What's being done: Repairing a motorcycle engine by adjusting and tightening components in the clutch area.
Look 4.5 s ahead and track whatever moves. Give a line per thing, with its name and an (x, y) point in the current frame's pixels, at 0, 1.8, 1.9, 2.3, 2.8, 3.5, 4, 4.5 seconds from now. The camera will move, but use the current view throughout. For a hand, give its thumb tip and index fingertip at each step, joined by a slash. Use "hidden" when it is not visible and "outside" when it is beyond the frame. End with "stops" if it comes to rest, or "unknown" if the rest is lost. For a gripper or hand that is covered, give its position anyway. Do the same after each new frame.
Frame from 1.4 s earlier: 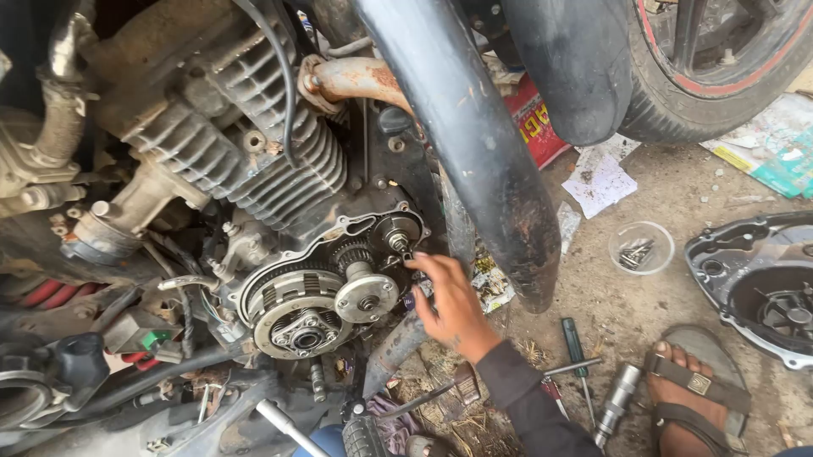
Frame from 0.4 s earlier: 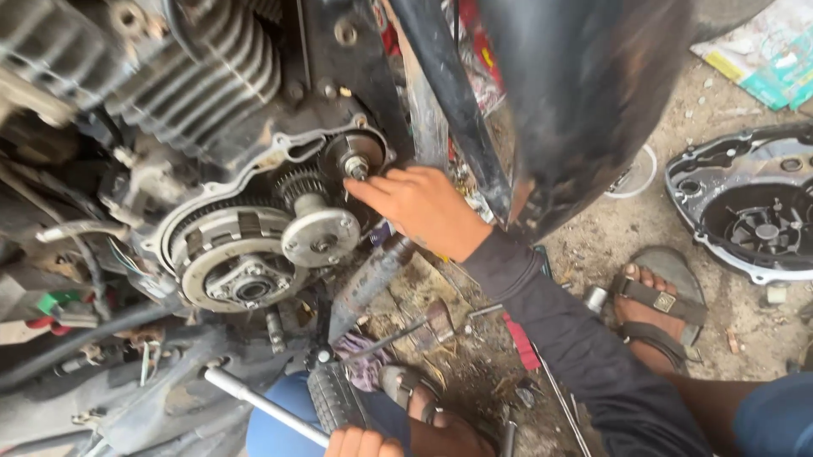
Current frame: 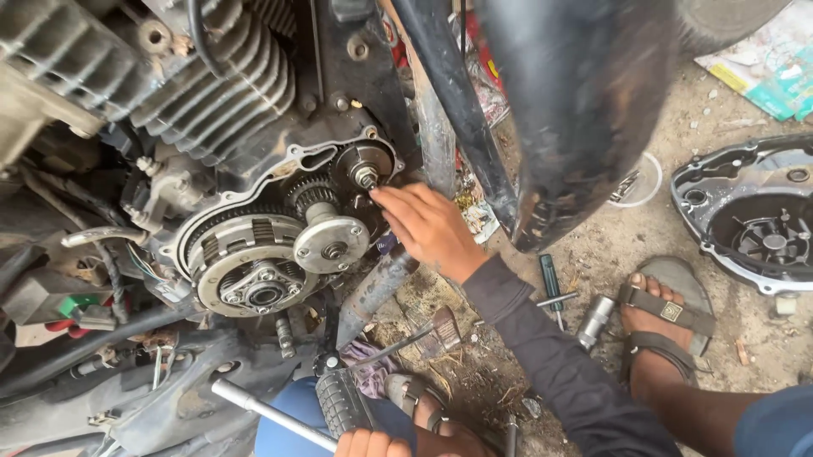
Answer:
silver T-handle socket wrench: (333, 444) (323, 418) (325, 419) (346, 444) (341, 439) (365, 427) (357, 425) (358, 429)
green-handled screwdriver: (553, 287) hidden (523, 270) (587, 286) outside hidden hidden hidden
left hand: (398, 427)/(387, 445) (434, 427)/(383, 434) (434, 425)/(384, 431) (406, 407)/(377, 445) (394, 391)/(371, 432) (397, 379)/(379, 419) stops
right hand: (386, 216)/(375, 190) (495, 251)/(520, 231) (508, 258)/(537, 234) (577, 265)/(589, 256) unknown

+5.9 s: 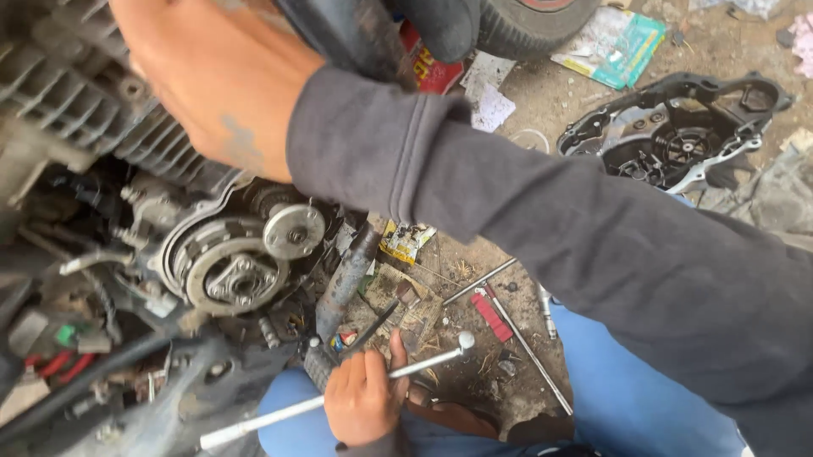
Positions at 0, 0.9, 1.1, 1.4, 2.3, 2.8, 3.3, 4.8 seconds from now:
right hand: (176, 78)/(155, 24) (181, 83)/(183, 45) (155, 50)/(155, 4) (124, 39)/outside (104, 39)/outside (92, 36)/outside (90, 46)/outside (101, 107)/(34, 17)

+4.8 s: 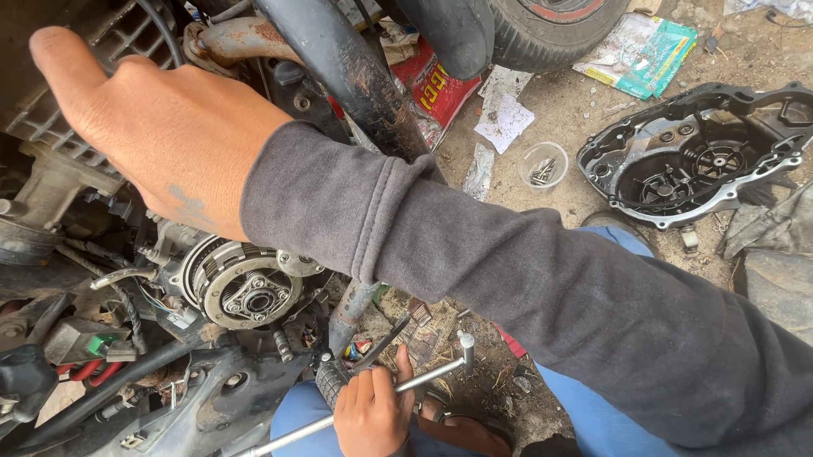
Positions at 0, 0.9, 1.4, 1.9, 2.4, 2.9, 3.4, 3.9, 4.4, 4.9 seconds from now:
silver T-handle socket wrench: (358, 409) (356, 407) (354, 406) (354, 402) (344, 411) (342, 412) (335, 442) (347, 423) hidden hidden
green-handled screwdriver: hidden hidden hidden (222, 126) (333, 202) (340, 233) outside (298, 376) hidden hidden
left hand: (401, 349)/(386, 391) (402, 349)/(386, 386) (403, 349)/(385, 387) (402, 353)/(385, 389) (403, 352)/(382, 394) (403, 356)/(379, 395) (364, 392)/(344, 381) (326, 381)/(329, 368) unknown
right hand: (132, 135)/(72, 58) (139, 139)/(66, 63) (214, 162)/(190, 113) (210, 152)/(208, 107) (328, 201)/(339, 170) (354, 219)/(348, 181) (289, 455)/(280, 404) (349, 222)/(347, 201) (341, 211)/(339, 195) (460, 252)/(458, 248)

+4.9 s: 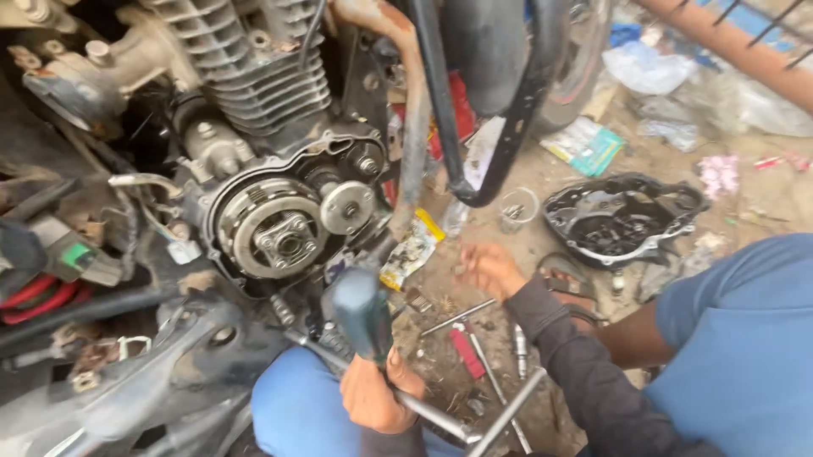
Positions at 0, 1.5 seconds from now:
right hand: (475, 264)/(470, 263) (524, 257)/(528, 252)

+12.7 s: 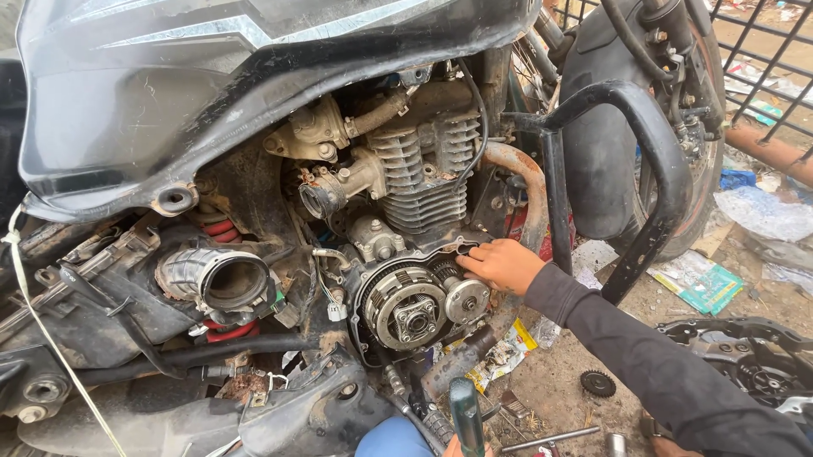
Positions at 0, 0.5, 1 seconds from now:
green-handled screwdriver: hidden (491, 416) (482, 431)
right hand: (469, 277)/(459, 258) (522, 362)/(511, 326) (533, 355)/(535, 341)

